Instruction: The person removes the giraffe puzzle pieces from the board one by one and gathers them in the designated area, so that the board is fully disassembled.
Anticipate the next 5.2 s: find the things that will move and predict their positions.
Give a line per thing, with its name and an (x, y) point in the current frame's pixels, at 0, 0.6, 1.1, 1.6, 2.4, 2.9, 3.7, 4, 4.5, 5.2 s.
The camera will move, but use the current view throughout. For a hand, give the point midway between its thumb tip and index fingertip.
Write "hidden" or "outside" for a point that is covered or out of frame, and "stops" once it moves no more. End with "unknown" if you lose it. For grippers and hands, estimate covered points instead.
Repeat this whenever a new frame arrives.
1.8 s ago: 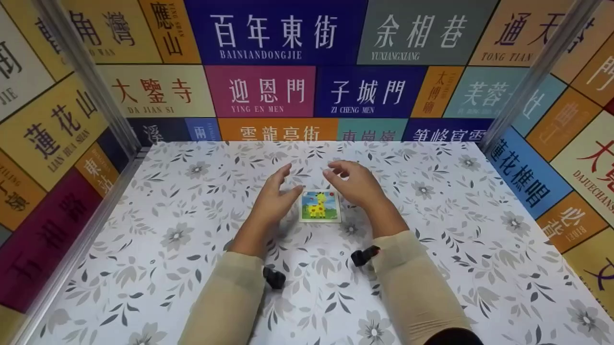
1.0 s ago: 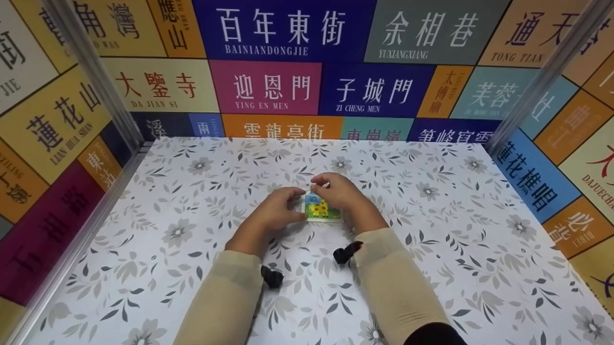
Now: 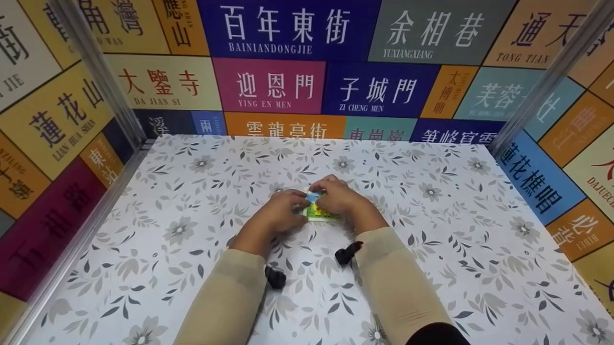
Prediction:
light blue sky puzzle piece: (313, 197) (312, 196) (326, 184) (350, 181) (351, 187) hidden hidden hidden hidden hidden
right hand: (320, 193) (320, 190) (335, 175) (359, 174) (360, 180) (344, 178) (322, 189) (320, 193) (320, 195) (326, 191)

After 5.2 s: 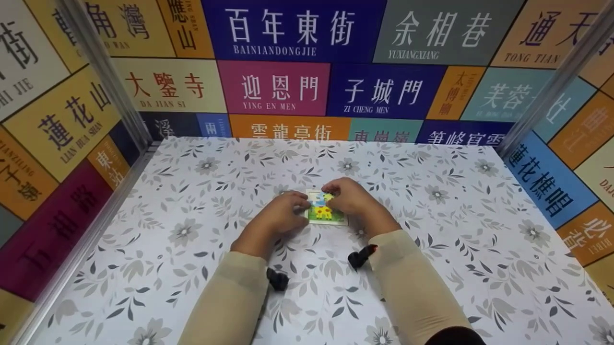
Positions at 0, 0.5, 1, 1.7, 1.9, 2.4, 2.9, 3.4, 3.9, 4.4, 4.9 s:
giraffe head puzzle piece: (328, 196) (329, 195) (357, 179) (374, 186) (373, 187) (371, 187) hidden hidden hidden (374, 187) (374, 187)
right hand: (330, 193) (333, 191) (362, 174) (381, 182) (380, 183) (379, 182) (361, 176) (339, 181) (338, 193) stops

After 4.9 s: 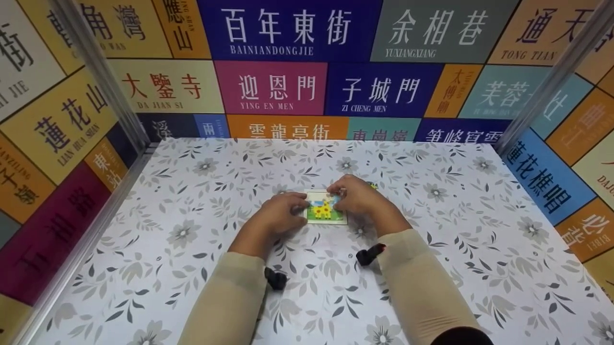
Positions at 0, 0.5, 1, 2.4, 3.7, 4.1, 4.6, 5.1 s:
sky puzzle piece with red mark: (336, 198) (335, 197) (338, 193) (388, 189) hidden (387, 188) stops
right hand: (337, 195) (341, 192) (343, 187) (395, 182) (360, 178) (331, 185) (319, 200) (320, 204)

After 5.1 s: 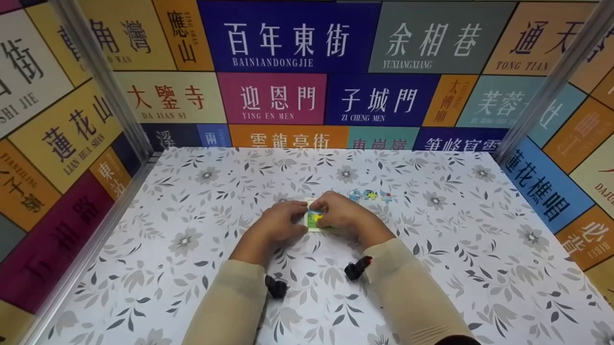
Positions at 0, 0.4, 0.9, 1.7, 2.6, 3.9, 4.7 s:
sky and grass puzzle piece: (314, 216) (313, 215) (313, 214) (314, 211) (344, 196) (355, 206) hidden
right hand: (321, 212) (320, 211) (320, 212) (318, 210) (350, 193) (363, 199) (329, 198)

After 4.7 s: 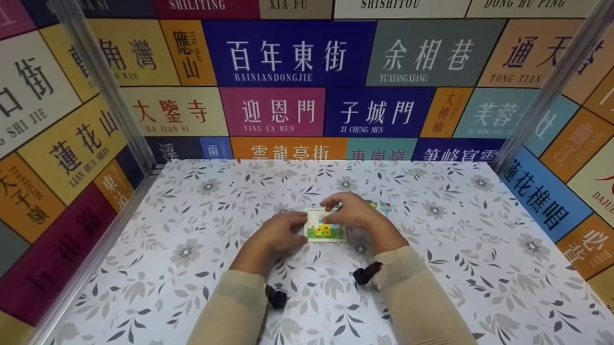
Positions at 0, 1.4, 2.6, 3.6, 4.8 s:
yellow giraffe body puzzle piece: (325, 227) (326, 224) (356, 211) (370, 217) hidden
right hand: (329, 209) (330, 221) (364, 203) (380, 210) (360, 208)

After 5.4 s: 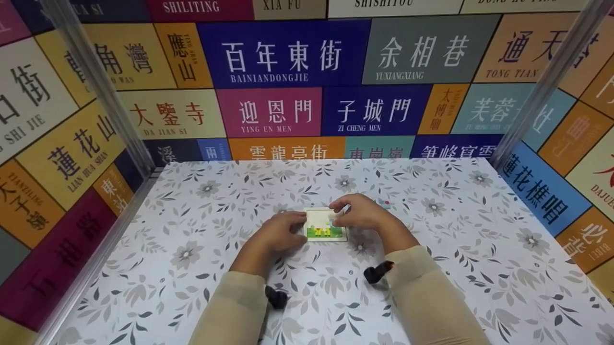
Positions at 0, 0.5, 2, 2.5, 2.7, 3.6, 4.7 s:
blue and green puzzle piece: (336, 227) (335, 224) (334, 220) (353, 206) (373, 205) (388, 214) (383, 217)
right hand: (337, 211) (339, 220) (339, 214) (358, 202) (376, 200) (394, 209) (383, 204)

